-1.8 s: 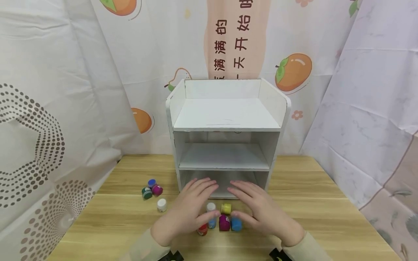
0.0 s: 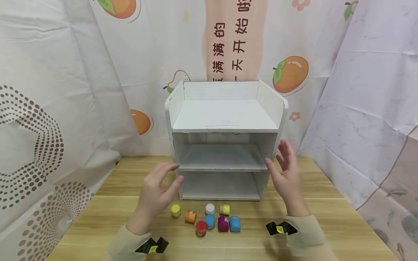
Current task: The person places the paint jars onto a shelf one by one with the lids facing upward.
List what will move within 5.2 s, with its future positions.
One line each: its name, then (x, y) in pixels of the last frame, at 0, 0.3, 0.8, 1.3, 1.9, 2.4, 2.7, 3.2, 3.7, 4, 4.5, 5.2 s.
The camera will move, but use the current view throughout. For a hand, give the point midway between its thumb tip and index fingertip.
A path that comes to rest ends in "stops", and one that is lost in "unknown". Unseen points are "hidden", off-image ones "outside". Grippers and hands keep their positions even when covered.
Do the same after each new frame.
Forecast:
yellow paint jar: (176, 210) (176, 210) (176, 210) (176, 210) (176, 210) (177, 210) (177, 208) (177, 208) (177, 208) (177, 209) (177, 208) (172, 201)
left hand: (184, 173) (178, 171) (166, 165) (164, 169) (179, 195) (183, 207) (183, 210) (181, 211) (182, 210) (182, 210) (182, 214) (178, 205)
right hand: (280, 151) (278, 150) (271, 156) stops

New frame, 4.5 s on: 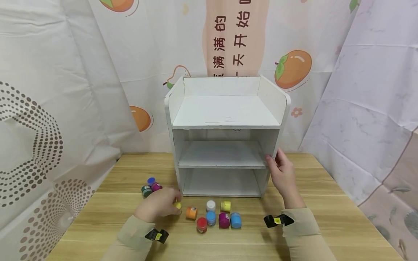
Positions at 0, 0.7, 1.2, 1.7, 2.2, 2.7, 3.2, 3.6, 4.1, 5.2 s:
yellow paint jar: (178, 206) (172, 199) (188, 197) (198, 191) hidden hidden hidden hidden hidden (194, 184)
left hand: (183, 211) (179, 203) (193, 202) (203, 196) (203, 194) (200, 186) (197, 180) (197, 177) (198, 179) (204, 189)

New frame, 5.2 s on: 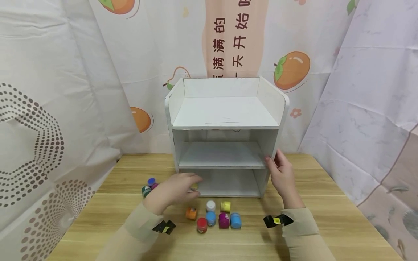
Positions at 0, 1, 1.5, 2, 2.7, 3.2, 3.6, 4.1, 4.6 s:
orange paint jar: (191, 214) (191, 214) (191, 214) (191, 214) (191, 213) (193, 210) (187, 200) (183, 198) (182, 205)
left hand: (204, 189) (189, 189) (194, 201) (195, 211) (193, 217) (195, 214) (191, 204) (188, 201) (188, 207)

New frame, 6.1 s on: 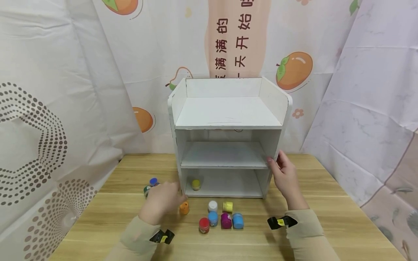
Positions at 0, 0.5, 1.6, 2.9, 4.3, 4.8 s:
left hand: (186, 199) (188, 207) (192, 207) (189, 210) (193, 206) (192, 210)

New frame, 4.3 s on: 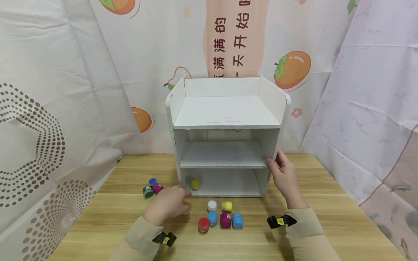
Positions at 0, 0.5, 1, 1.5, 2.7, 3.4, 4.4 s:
orange paint jar: (185, 207) (186, 207) (185, 207) (184, 201) (196, 193) (204, 186) (211, 180)
left hand: (192, 206) (192, 210) (191, 211) (190, 207) (201, 198) (208, 190) (215, 185)

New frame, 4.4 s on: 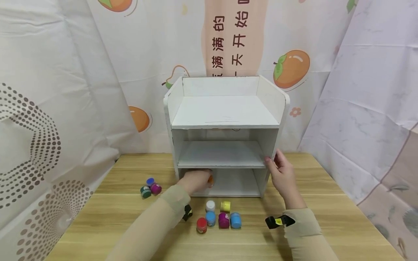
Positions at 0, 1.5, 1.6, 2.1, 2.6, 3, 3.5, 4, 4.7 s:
left hand: (213, 185) (215, 188) (216, 187) (212, 187) (207, 187) (204, 190) (203, 190) (210, 195) (216, 203)

